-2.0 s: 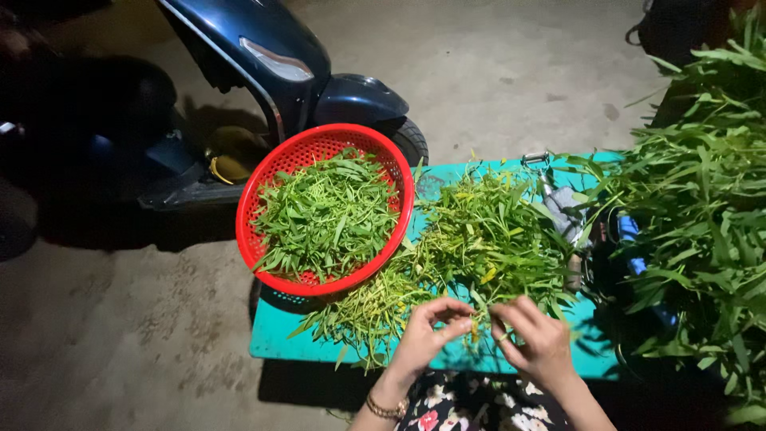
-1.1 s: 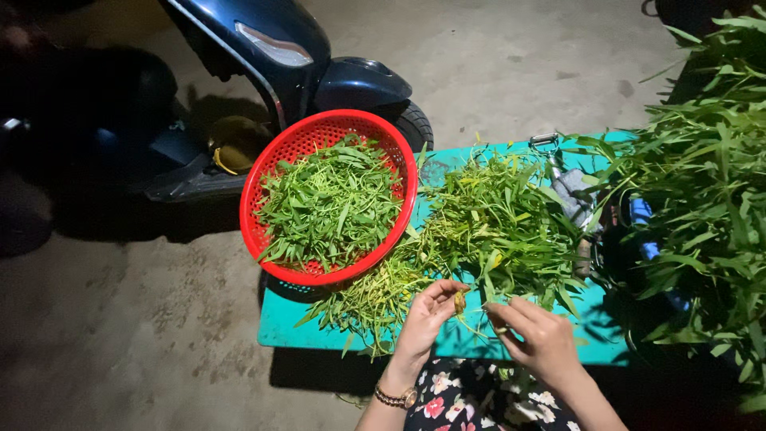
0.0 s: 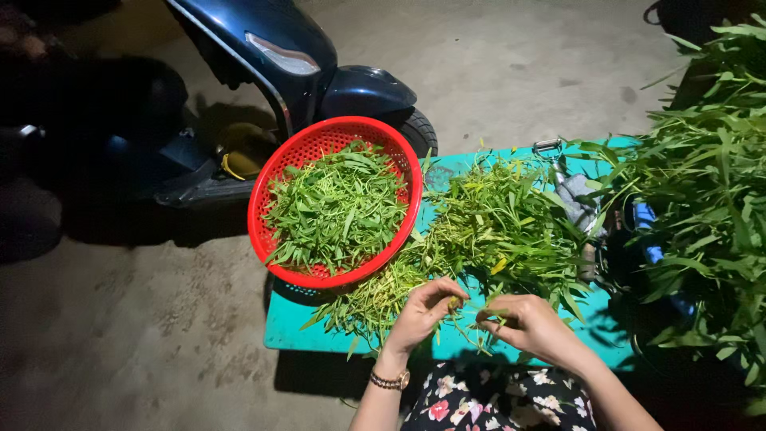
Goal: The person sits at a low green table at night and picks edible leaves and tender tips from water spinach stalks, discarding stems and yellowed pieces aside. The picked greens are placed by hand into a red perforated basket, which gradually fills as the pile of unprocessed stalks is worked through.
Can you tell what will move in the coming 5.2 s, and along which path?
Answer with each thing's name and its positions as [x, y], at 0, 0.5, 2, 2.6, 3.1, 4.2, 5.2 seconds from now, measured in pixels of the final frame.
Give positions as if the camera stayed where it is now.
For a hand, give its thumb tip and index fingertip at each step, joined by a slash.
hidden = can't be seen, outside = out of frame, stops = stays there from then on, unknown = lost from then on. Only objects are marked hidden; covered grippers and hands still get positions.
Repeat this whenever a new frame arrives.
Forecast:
water spinach sprig with yellowed leaf: [476, 318] [515, 318] hidden hidden hidden hidden hidden
left hand: [459, 301]/[467, 296] [473, 314]/[474, 310] [433, 316]/[427, 299] [449, 242]/[454, 236] [462, 212]/[457, 206] [443, 202]/[439, 192] [428, 233]/[428, 225]
right hand: [488, 329]/[481, 319] [507, 291]/[504, 289] [386, 184]/[388, 164] [555, 282]/[548, 276] [546, 300]/[538, 294] [541, 300]/[532, 295] [564, 219]/[570, 201]

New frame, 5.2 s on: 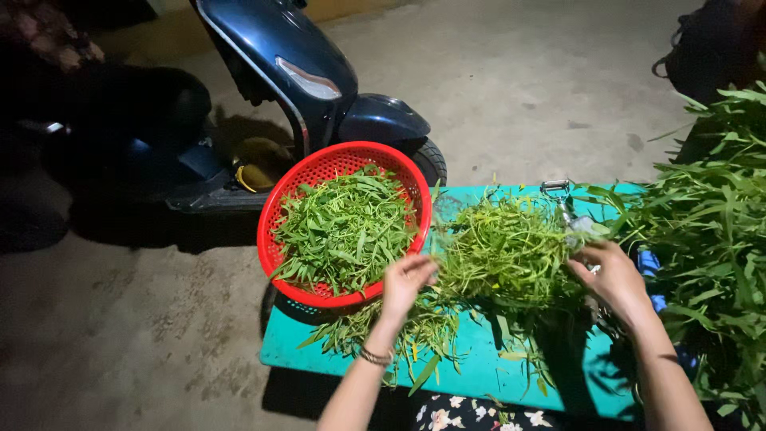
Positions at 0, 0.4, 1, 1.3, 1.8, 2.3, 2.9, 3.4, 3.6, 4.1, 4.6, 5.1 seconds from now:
thin water spinach sprig: hidden [435, 293] [462, 331] [470, 352] [536, 380] [507, 350] [437, 369] [427, 357] [428, 357] [426, 346] hidden hidden
thin water spinach sprig: hidden hidden hidden hidden hidden hidden hidden hidden [504, 332] [485, 332] [536, 353] [503, 353]
left hand: [434, 261]/[434, 253] [422, 294]/[420, 287] [454, 337]/[452, 328] [463, 358]/[462, 352] [459, 354]/[454, 347] [447, 350]/[453, 349] [434, 346]/[438, 348] [430, 335]/[432, 343] [433, 334]/[435, 342] [424, 329]/[430, 336] [407, 325]/[397, 303] [500, 362]/[494, 352]
right hand: [569, 259]/[576, 241] [523, 316]/[521, 306] [473, 337]/[469, 324] [477, 356]/[477, 347] [548, 354]/[540, 355] [531, 361]/[529, 359] [505, 360]/[502, 339] [514, 331]/[513, 323] [512, 341]/[513, 336] [492, 336]/[487, 335] [544, 326]/[531, 327] [509, 345]/[501, 341]

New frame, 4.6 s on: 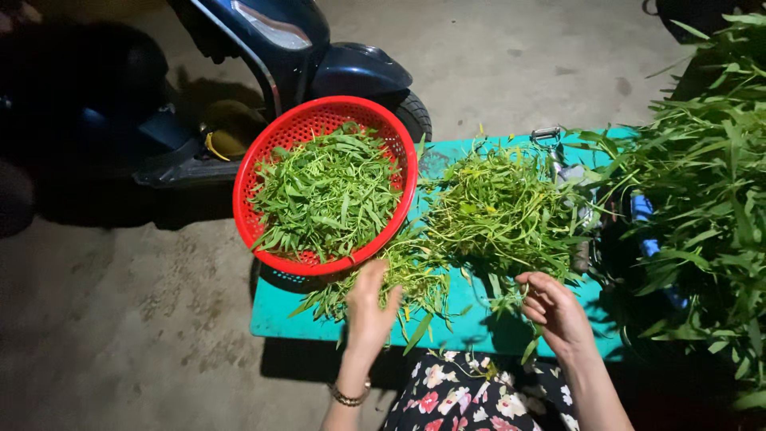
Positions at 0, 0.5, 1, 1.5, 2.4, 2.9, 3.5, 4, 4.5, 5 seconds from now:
thin water spinach sprig: [527, 305] [494, 308] [469, 307] [470, 316] hidden hidden hidden hidden hidden hidden
small water spinach piece: hidden hidden hidden hidden hidden hidden [446, 271] [455, 272] [458, 273] [525, 309]
left hand: [398, 287]/[387, 265] [493, 316]/[486, 307] [462, 303]/[454, 300] [409, 293]/[404, 261] [436, 355]/[432, 354] [442, 328]/[443, 329] [449, 282]/[453, 273] [447, 274]/[446, 269] [448, 280]/[448, 275] [492, 246]/[488, 238]
right hand: [535, 278]/[522, 280] [500, 299]/[493, 296] [479, 306]/[476, 307] [475, 303]/[470, 303] [336, 146]/[355, 97] [526, 285]/[517, 286] [462, 301]/[457, 299] [459, 276]/[458, 273] [464, 273]/[462, 271] [531, 294]/[524, 289]

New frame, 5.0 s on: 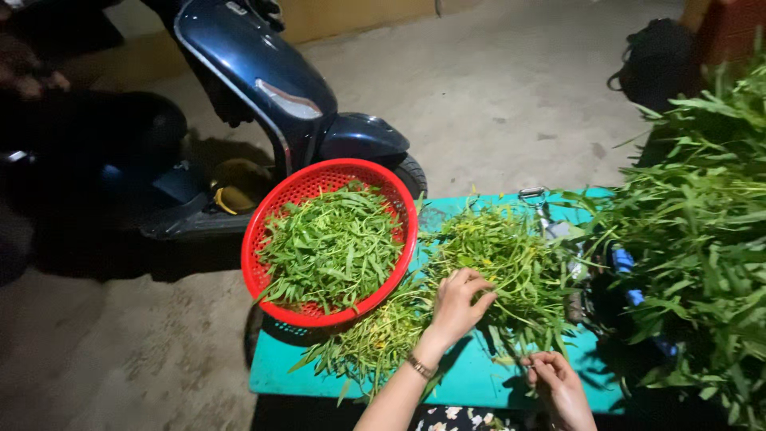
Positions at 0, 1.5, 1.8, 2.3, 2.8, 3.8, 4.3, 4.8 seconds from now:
leafy water spinach sprig: hidden [483, 301] [546, 300] [530, 340] [538, 319] [491, 315] [455, 321] [458, 329]
left hand: [490, 298]/[486, 290] [434, 337]/[437, 330] [417, 329]/[414, 308] [521, 343]/[519, 329] [505, 332]/[506, 329] [429, 335]/[420, 305] [442, 324]/[447, 315] [457, 329]/[458, 325]
right hand: [531, 346]/[524, 342] [479, 326]/[473, 312] [570, 285]/[562, 278] [558, 320]/[546, 315] [576, 321]/[568, 317] [517, 298]/[506, 296] [502, 295]/[470, 291] [492, 306]/[455, 299]

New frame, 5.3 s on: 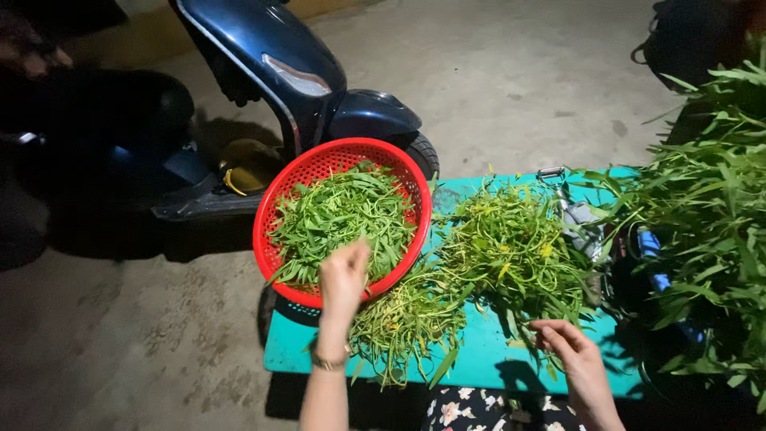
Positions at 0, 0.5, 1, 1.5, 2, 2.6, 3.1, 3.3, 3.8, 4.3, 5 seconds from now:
short water spinach sprig: hidden hidden hidden hidden [473, 290] [492, 314] [493, 323] [514, 329] [523, 337] [387, 240] hidden
left hand: [367, 252]/[366, 242] [490, 281]/[483, 269] [432, 287]/[431, 277] [395, 316]/[385, 295] [473, 293]/[467, 290] [483, 331]/[478, 327] [486, 334]/[479, 328] [481, 337]/[476, 335] [507, 329]/[505, 317] [403, 252]/[388, 235] [478, 252]/[473, 248]
right hand: [546, 330]/[533, 327] [539, 342]/[528, 338] [498, 288]/[506, 256] [512, 321]/[504, 314] [526, 334]/[518, 327] [508, 328]/[506, 311] [507, 331]/[506, 321] [515, 320]/[515, 315] [527, 312]/[515, 306] [545, 317]/[536, 310] [557, 319]/[549, 311]

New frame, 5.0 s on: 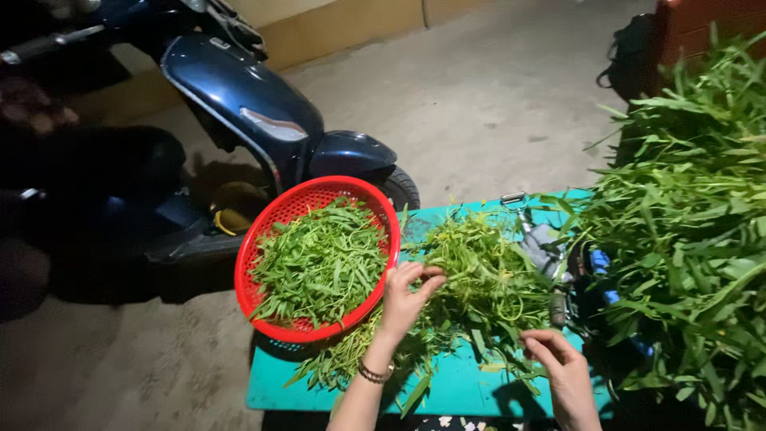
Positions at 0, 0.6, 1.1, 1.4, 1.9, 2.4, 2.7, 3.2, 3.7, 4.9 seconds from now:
long leafy water spinach sprig: [452, 275] [474, 322] [473, 334] [481, 323] [471, 341] [458, 339] [464, 349] [471, 361] [463, 354] [468, 338]
left hand: [442, 279]/[438, 275] [473, 331]/[469, 326] [469, 339]/[466, 336] [434, 332]/[436, 326] [427, 338]/[430, 332] [440, 358]/[443, 349] [452, 361]/[449, 343] [453, 356]/[446, 352] [454, 369]/[457, 365] [432, 356]/[427, 353]
right hand: [528, 340]/[521, 333] [486, 333]/[481, 319] [481, 343]/[481, 332] [563, 316]/[557, 311] [516, 346]/[512, 340] [473, 341]/[476, 329] [480, 354]/[479, 343] [492, 374]/[493, 362] [478, 373]/[464, 354] [486, 323]/[482, 320]

